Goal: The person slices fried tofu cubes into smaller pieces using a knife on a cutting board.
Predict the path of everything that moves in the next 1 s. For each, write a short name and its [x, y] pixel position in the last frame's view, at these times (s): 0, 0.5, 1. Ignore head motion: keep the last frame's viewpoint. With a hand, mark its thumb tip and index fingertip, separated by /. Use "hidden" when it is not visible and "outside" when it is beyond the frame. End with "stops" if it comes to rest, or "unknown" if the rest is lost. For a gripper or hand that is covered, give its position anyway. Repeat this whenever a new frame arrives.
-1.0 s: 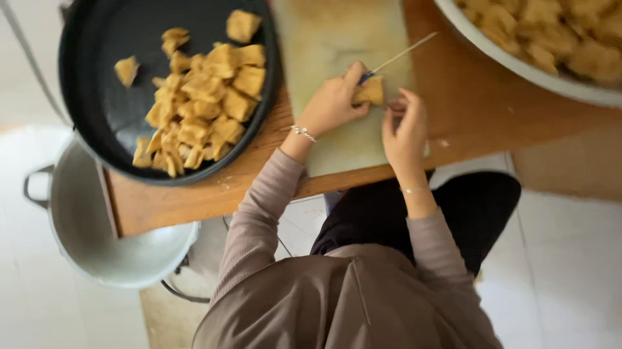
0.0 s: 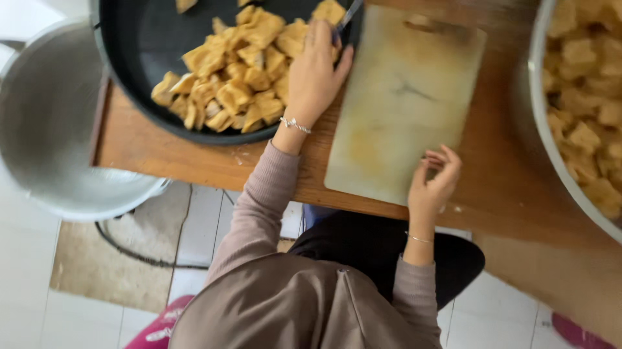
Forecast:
small knife with blue handle: [349, 16] [399, 63] [395, 78]
left hand: [348, 55]/[331, 48] [371, 93]/[366, 87] [378, 99]/[370, 93]
right hand: [430, 166]/[443, 153] [481, 172]/[494, 161] unknown

